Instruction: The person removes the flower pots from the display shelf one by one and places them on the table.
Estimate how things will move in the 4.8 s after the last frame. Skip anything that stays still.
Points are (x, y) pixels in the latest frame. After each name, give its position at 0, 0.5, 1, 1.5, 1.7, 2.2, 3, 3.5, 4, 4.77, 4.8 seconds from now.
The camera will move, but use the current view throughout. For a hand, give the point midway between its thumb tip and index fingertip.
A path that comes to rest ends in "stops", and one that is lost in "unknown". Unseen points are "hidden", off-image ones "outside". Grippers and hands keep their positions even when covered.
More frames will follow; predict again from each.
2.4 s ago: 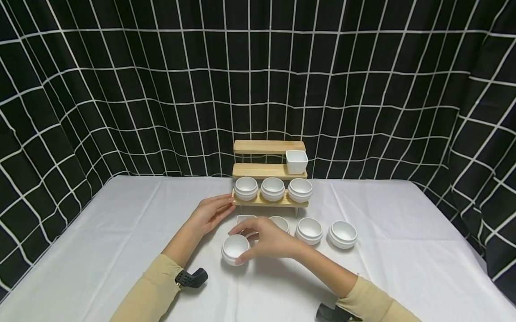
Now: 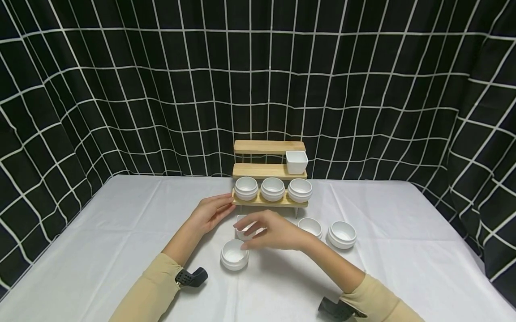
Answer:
right hand: (252, 230) (258, 222) (265, 215) (275, 204) (280, 199) (286, 192) (290, 177) (294, 168) (301, 156) (306, 147) (306, 147)

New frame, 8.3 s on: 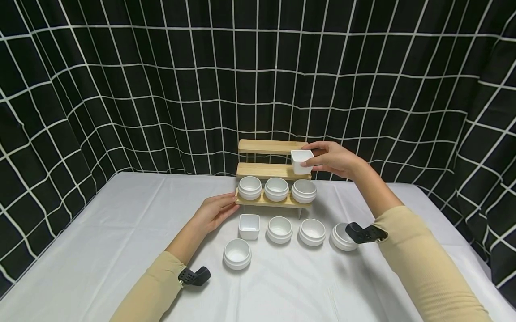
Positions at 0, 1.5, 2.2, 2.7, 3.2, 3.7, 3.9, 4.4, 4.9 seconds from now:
square white ceramic pot: (302, 162) (301, 171) (299, 182) (295, 193) (291, 204) (287, 214) (285, 219) (281, 228) (277, 234)
right hand: (309, 157) (309, 166) (307, 177) (303, 188) (300, 198) (296, 207) (293, 212) (289, 219) (286, 225)

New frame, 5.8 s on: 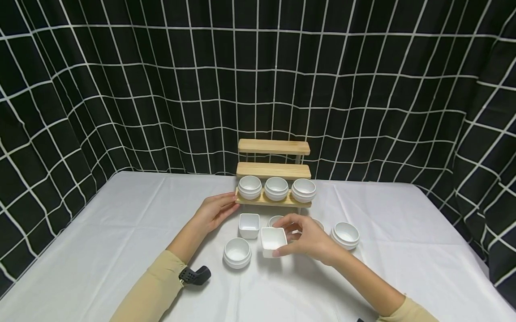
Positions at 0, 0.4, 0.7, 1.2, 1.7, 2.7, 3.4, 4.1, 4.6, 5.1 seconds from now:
square white ceramic pot: (273, 242) (272, 246) (272, 249) (272, 251) stops
right hand: (283, 233) (283, 238) (283, 240) (283, 242) (282, 243) (283, 241) (285, 235) (286, 230) (287, 224) (286, 213)

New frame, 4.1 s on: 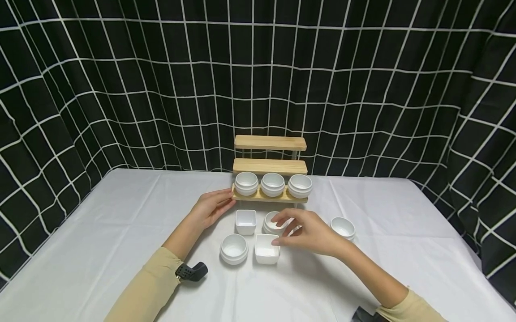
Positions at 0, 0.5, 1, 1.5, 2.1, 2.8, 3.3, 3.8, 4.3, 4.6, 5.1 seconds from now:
right hand: (283, 226) (284, 220) (282, 209) (279, 191) (272, 178) (264, 169) (261, 166) (258, 169) (257, 171) (257, 174) (257, 177)

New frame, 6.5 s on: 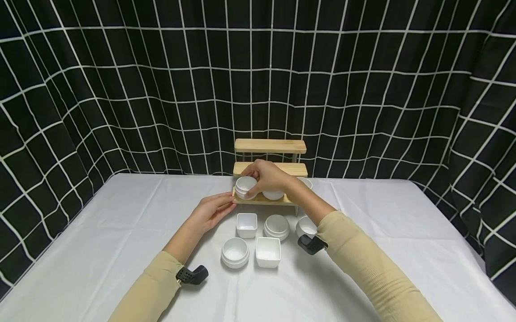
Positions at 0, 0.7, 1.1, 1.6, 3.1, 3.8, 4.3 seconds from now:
round white ceramic pot: (246, 188) (246, 186) (246, 184) (248, 180) (261, 167) (267, 170) (271, 175)
right hand: (257, 185) (257, 184) (257, 180) (258, 176) (269, 165) (275, 167) (280, 172)

